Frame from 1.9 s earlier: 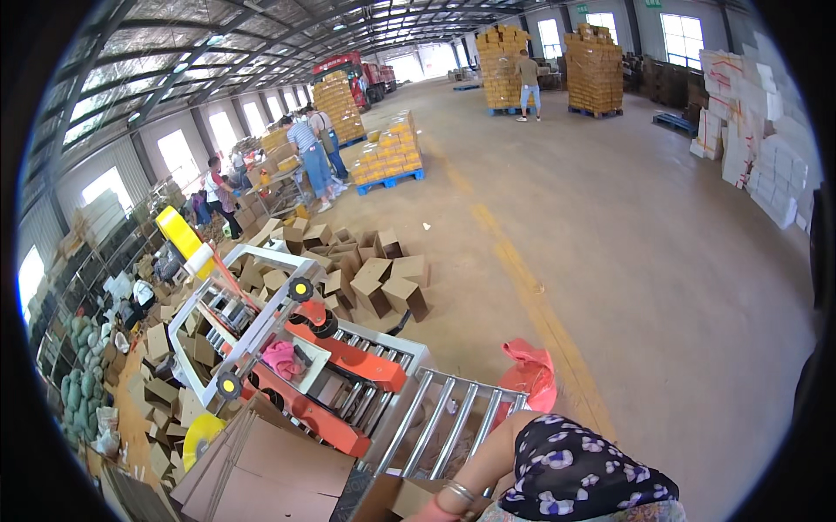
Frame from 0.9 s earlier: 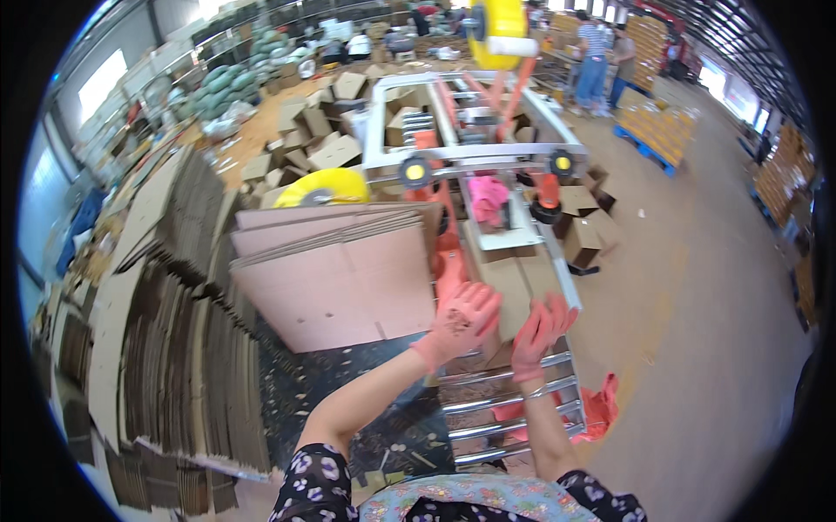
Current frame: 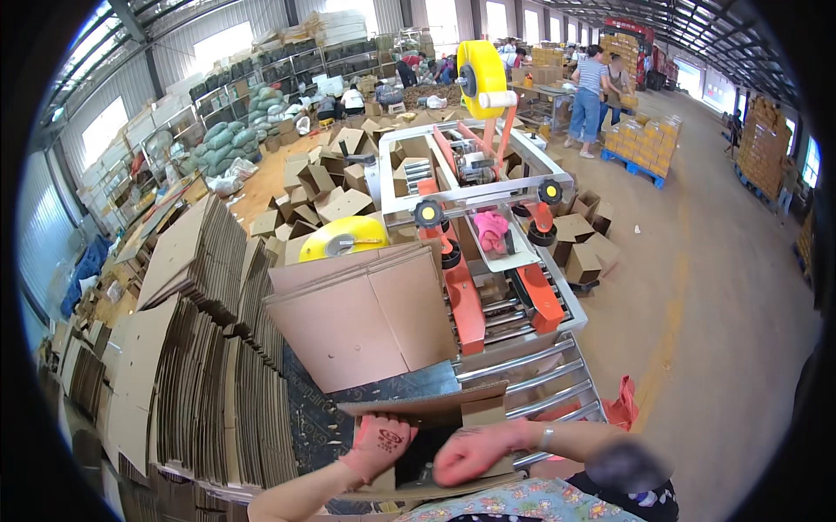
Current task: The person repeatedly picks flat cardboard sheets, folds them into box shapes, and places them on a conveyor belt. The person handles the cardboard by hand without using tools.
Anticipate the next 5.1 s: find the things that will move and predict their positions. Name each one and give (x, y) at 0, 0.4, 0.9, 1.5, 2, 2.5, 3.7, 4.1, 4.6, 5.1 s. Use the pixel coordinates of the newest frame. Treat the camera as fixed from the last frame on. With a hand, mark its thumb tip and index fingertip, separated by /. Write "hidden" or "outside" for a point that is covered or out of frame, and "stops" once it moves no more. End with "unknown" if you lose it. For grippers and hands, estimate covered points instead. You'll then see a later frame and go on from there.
brown cardboard box: (425, 441) (434, 438) (555, 359) (496, 276) hidden hidden hidden hidden hidden hidden
brown cardboard box: (363, 324) (363, 324) (363, 324) (356, 333) (411, 448) (425, 457) (479, 260) hidden hidden hidden
brown cardboard box: hidden hidden hidden hidden (353, 320) (353, 320) (351, 325) (417, 446) (429, 445) (553, 361)
left hand: (413, 435)/(394, 438) (404, 438)/(394, 407) (550, 314)/(545, 298) (338, 326)/(322, 307) (392, 435)/(374, 443) (391, 455)/(378, 427) (331, 324)/(319, 309) (387, 418)/(370, 432) (407, 447)/(402, 415) (547, 308)/(544, 300)
right hand: (454, 478)/(458, 475) (479, 419)/(481, 393) (578, 392)/(579, 378) (361, 321)/(357, 294) (469, 485)/(486, 471) (473, 431)/(474, 406) (364, 345)/(362, 330) (492, 472)/(491, 470) (476, 413)/(479, 387) (584, 393)/(585, 380)

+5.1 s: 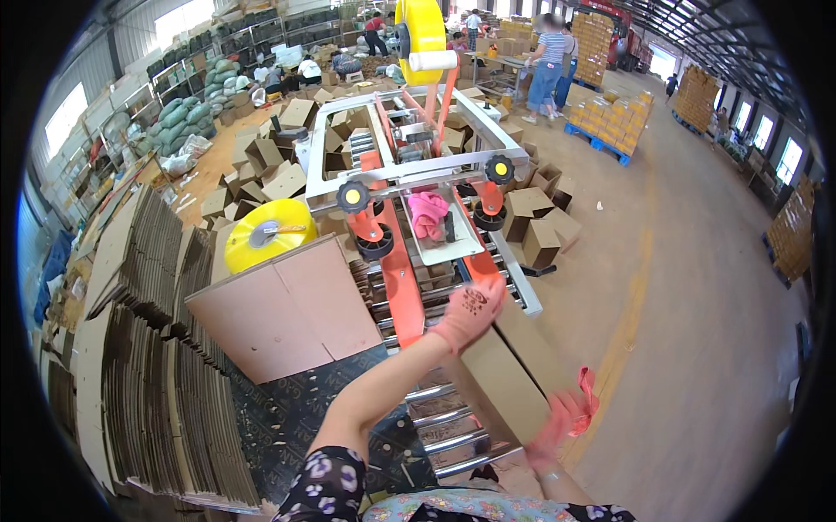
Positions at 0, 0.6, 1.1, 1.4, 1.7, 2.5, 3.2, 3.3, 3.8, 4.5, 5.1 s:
brown cardboard box: (503, 365) (437, 269) hidden hidden hidden hidden hidden hidden hidden hidden hidden
brown cardboard box: (287, 311) (286, 314) (331, 419) (361, 449) (355, 458) (475, 320) (426, 255) hidden hidden hidden hidden
brown cardboard box: hidden hidden (271, 313) (271, 313) (271, 313) (271, 313) (265, 343) (264, 347) (338, 471) (376, 461) (484, 413)
left hand: (499, 305)/(495, 294) (279, 321)/(261, 303) (262, 373)/(239, 375) (333, 439)/(316, 446) outside/(335, 488) (488, 300)/(487, 284) (241, 334)/(230, 312) (221, 323)/(211, 320) (279, 466)/(278, 474) (352, 507)/(350, 482) (457, 361)/(452, 336)
right hand: (538, 403)/(539, 388) (286, 296)/(276, 260) (412, 475)/(408, 466) (379, 497)/(397, 487) (360, 487)/(343, 474) (502, 354)/(503, 340) (266, 345)/(257, 325) (280, 383)/(278, 374) (403, 490)/(404, 484) (378, 496)/(358, 483) (542, 453)/(542, 438)

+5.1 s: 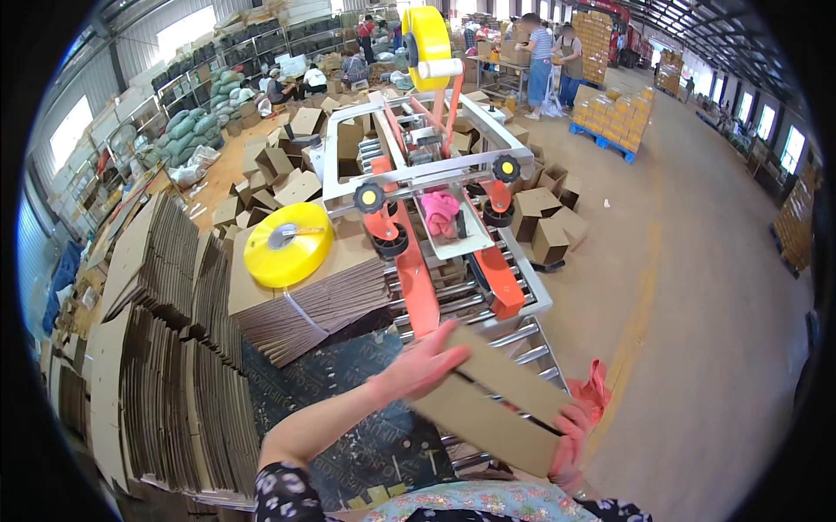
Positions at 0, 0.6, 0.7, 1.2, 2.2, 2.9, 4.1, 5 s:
brown cardboard box: (494, 398) (423, 268) (423, 268) hidden hidden hidden hidden hidden
stack of flat cardboard sheets: (131, 391) (131, 391) (131, 391) (137, 411) (165, 445) (184, 457) (296, 329) (290, 315)
brown cardboard box: hidden hidden hidden hidden hidden hidden (310, 376) (305, 434)
left hand: (466, 351)/(461, 328) (311, 467)/(301, 457) (264, 507)/(253, 499) (197, 487)/(178, 489) outside/(223, 521) (205, 479)/(219, 468) (233, 383)/(267, 390) (259, 404)/(238, 400)
right hand: (553, 437)/(553, 422) (330, 364)/(318, 349) (264, 381)/(256, 372) (188, 313)/(193, 322) (250, 390)/(250, 407) (232, 406)/(222, 413) (408, 346)/(406, 338) (379, 478)/(382, 469)

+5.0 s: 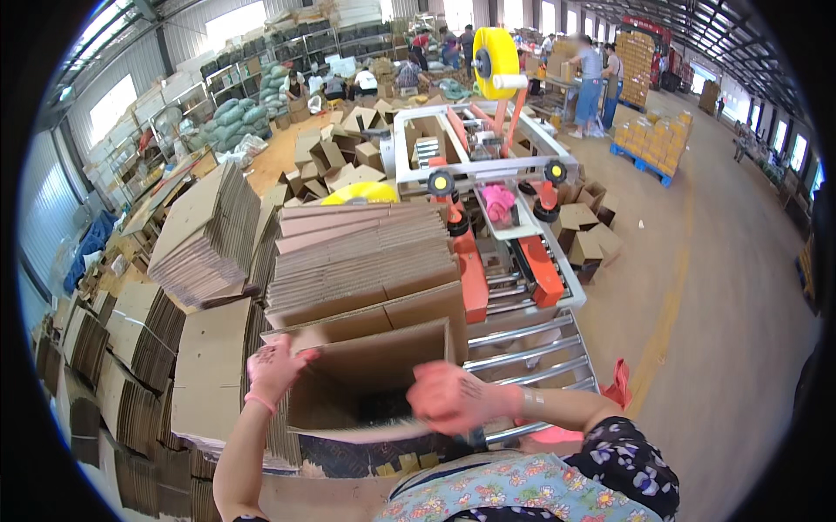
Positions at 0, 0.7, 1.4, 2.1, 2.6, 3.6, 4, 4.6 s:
brown cardboard box: (372, 372) (418, 411) (566, 318) (526, 239) hidden hidden hidden hidden
brown cardboard box: hidden (371, 331) (371, 331) (387, 341) (473, 393) (526, 259) (503, 235) hidden
brown cardboard box: hidden hidden hidden hidden (382, 327) (382, 327) (363, 338) (423, 405)
left hand: (317, 354)/(293, 350) (399, 429)/(394, 398) (561, 268)/(558, 257) (326, 353)/(319, 337) (378, 459)/(388, 428) (481, 326)/(483, 311) (330, 352)/(321, 331) (385, 474)/(396, 440)
right hand: (431, 425)/(437, 415) (450, 367)/(444, 342) (579, 367)/(581, 356) (394, 408)/(392, 396) (415, 443)/(412, 432) (509, 285)/(520, 268) (377, 381)/(373, 366) (420, 440)/(400, 426)

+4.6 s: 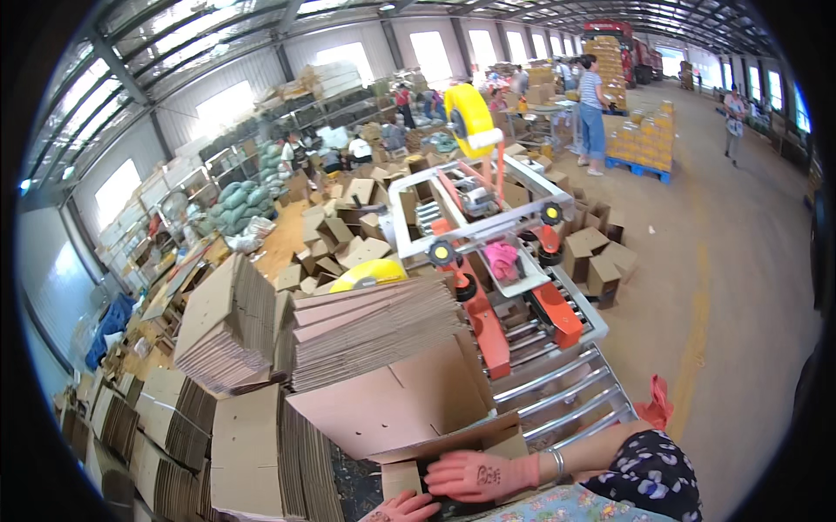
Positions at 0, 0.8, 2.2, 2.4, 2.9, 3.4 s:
brown cardboard box: (451, 467) (549, 355) hidden hidden hidden hidden
brown cardboard box: (392, 398) (392, 398) (438, 472) (454, 465) (487, 466) (539, 321)
left hand: outside/(427, 501) (548, 310)/(547, 296) (376, 449)/(355, 459) (434, 494)/(425, 481) (429, 449)/(417, 429) (563, 341)/(563, 320)
right hand: (451, 499)/(430, 488) (588, 363)/(589, 347) (524, 493)/(528, 479) (462, 500)/(472, 495) (543, 479)/(534, 460) (550, 355)/(562, 340)

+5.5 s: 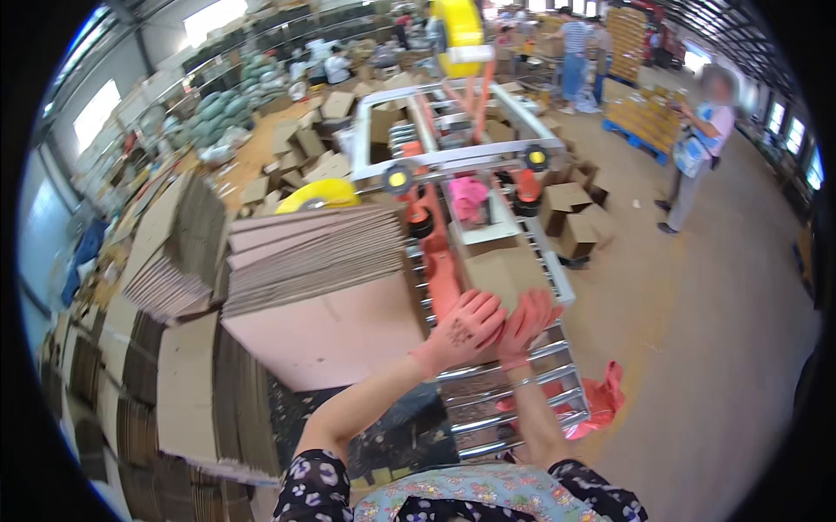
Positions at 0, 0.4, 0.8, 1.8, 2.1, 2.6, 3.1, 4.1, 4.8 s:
brown cardboard box: (507, 281) (475, 246) hidden hidden hidden hidden hidden hidden hidden
brown cardboard box: (329, 333) (314, 347) (368, 425) (505, 300) (491, 269) hidden hidden hidden hidden
brown cardboard box: hidden hidden (325, 330) (325, 330) (319, 332) (349, 413) (410, 432) (512, 319) (497, 263)
left hand: (497, 328)/(502, 311) (291, 366)/(284, 341) (364, 436)/(349, 434) (535, 298)/(538, 276) (354, 337)/(350, 330) (287, 371)/(268, 374) (355, 463)/(362, 428) (518, 360)/(519, 323) (329, 324)/(317, 303)
right hand: (517, 308)/(527, 292) (326, 376)/(323, 365) (389, 488)/(407, 475) (545, 347)/(549, 334) (360, 305)/(356, 277) (420, 466)/(431, 451) (392, 422)/(374, 398) (574, 357)/(571, 344) (332, 299)/(328, 266)

